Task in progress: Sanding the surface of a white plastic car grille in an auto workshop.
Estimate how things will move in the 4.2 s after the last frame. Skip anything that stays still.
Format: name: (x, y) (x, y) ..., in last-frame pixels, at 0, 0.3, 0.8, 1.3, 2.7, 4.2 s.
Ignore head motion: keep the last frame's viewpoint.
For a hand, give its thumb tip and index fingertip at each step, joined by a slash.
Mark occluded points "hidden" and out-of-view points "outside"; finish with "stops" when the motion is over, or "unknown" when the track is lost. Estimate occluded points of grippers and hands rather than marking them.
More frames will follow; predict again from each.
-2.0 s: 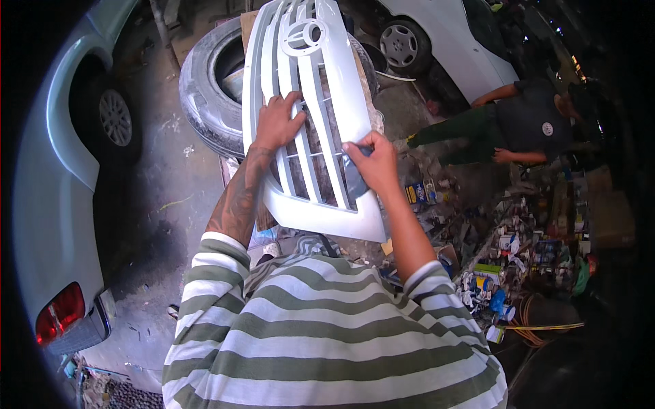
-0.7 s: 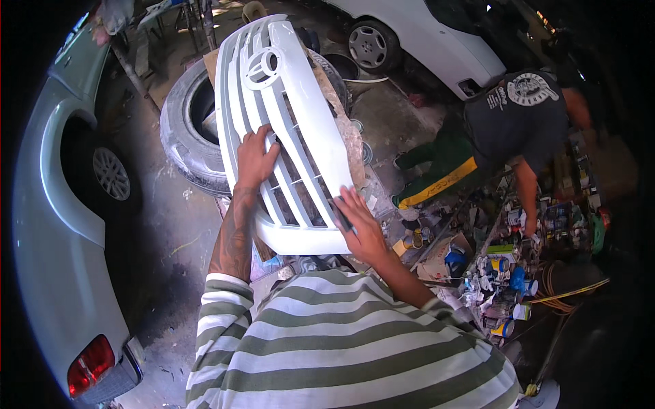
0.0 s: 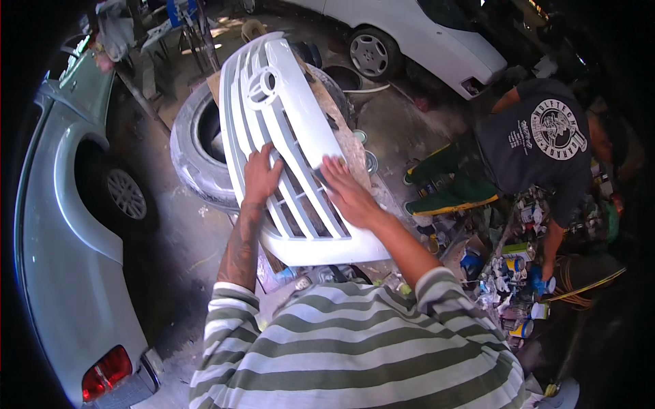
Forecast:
dark gray sandpaper pad: (325, 180) (332, 184) (327, 191) (332, 191) (337, 208) (350, 217)
right hand: (334, 199)/(325, 169) (340, 206)/(330, 180) (342, 214)/(336, 183) (334, 210)/(327, 181) (340, 225)/(340, 192) (355, 220)/(336, 202)

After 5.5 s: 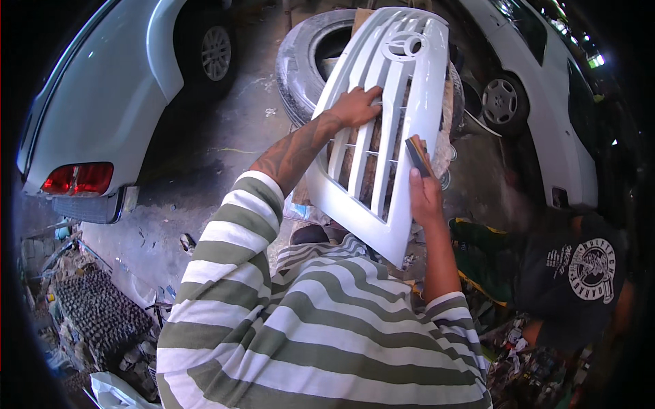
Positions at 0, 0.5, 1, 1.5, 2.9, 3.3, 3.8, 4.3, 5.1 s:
white plastic car grille: (385, 121) (378, 123) (380, 114) (377, 110) (370, 106) stops
dark gray sandpaper pad: (418, 157) (408, 198) (402, 184) (395, 146) (408, 112) (399, 126) (389, 160) (392, 159) (377, 168)
left hand: (379, 108)/(380, 92) (377, 107)/(377, 92) (372, 105)/(375, 89) (366, 104)/(370, 91) stops
right hand: (413, 176)/(413, 149) (408, 203)/(404, 177) (401, 205)/(404, 176) (392, 175)/(406, 144) (402, 131)/(416, 115) (398, 137)/(412, 122) (386, 181)/(405, 154) (386, 184)/(407, 160) (384, 179)/(399, 151)

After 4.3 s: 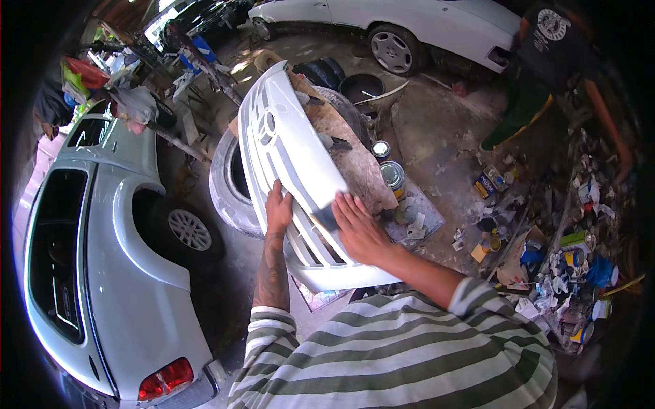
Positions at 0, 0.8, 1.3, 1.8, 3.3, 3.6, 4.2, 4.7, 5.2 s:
white plastic car grille: (294, 182) (293, 185) (291, 185) (289, 181) (298, 182) (298, 187) (300, 184) (309, 187) (307, 188)
dark gray sandpaper pad: (329, 216) (326, 231) (322, 220) (340, 241) (367, 265) (363, 268) (336, 229) (384, 257) (370, 244)
right hand: (343, 234)/(338, 205) (338, 232)/(326, 206) (346, 238)/(333, 211) (357, 249)/(344, 223) (384, 278)/(370, 251) (375, 279)/(365, 248) (358, 247)/(341, 217) (374, 255)/(386, 245) (356, 241)/(375, 237)

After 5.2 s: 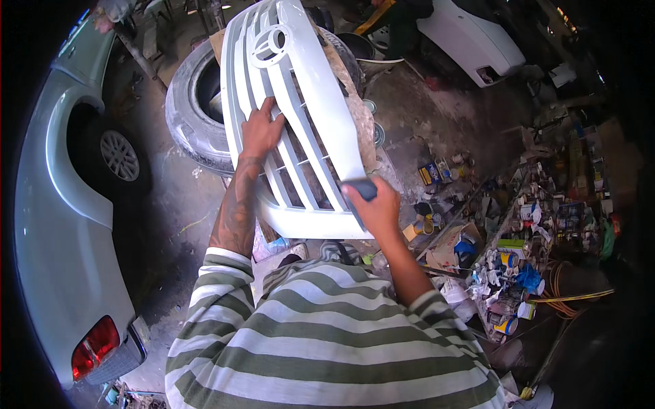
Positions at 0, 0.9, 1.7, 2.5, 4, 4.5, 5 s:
dark gray sandpaper pad: (359, 194) (350, 165) (346, 160) (340, 151) (330, 110) (337, 137) (331, 112)
right hand: (347, 189)/(364, 189) (338, 169)/(353, 170) (335, 161)/(350, 164) (328, 143)/(346, 144) (319, 111)/(337, 113) (323, 124)/(341, 129) (322, 115)/(339, 120)

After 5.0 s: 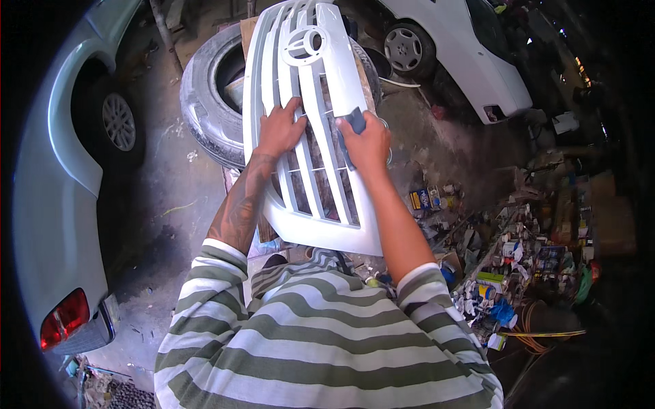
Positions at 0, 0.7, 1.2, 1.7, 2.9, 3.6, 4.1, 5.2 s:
dark gray sandpaper pad: (350, 127) (346, 116) (352, 163) (356, 156) (371, 235) (367, 226) (356, 179) (359, 201)
right hand: (341, 128)/(356, 135) (336, 117)/(351, 122) (341, 150)/(355, 157) (346, 156)/(361, 163) (358, 227)/(369, 228) (355, 213)/(363, 213) (349, 184)/(365, 190) (356, 230)/(355, 201)

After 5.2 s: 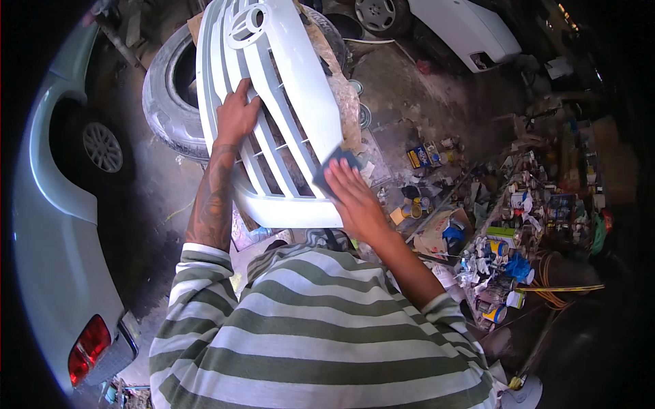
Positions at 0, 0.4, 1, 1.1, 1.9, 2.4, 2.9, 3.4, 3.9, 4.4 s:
white plastic car grille: (269, 104) (268, 103) (266, 102) (267, 100) (256, 100) (256, 101) (259, 99) (258, 97) (255, 98) (260, 95)
dark gray sandpaper pad: (336, 171) (338, 171) (341, 166) (332, 153) (331, 155) (356, 209) (335, 185) (330, 144) (317, 147) (328, 142)
right hand: (338, 202)/(331, 172) (340, 201)/(334, 172) (337, 203)/(332, 172) (333, 191)/(327, 160) (327, 186)/(317, 158) (349, 228)/(338, 202) (329, 214)/(332, 178) (324, 175)/(327, 143) (304, 168)/(310, 134) (320, 178)/(326, 145)

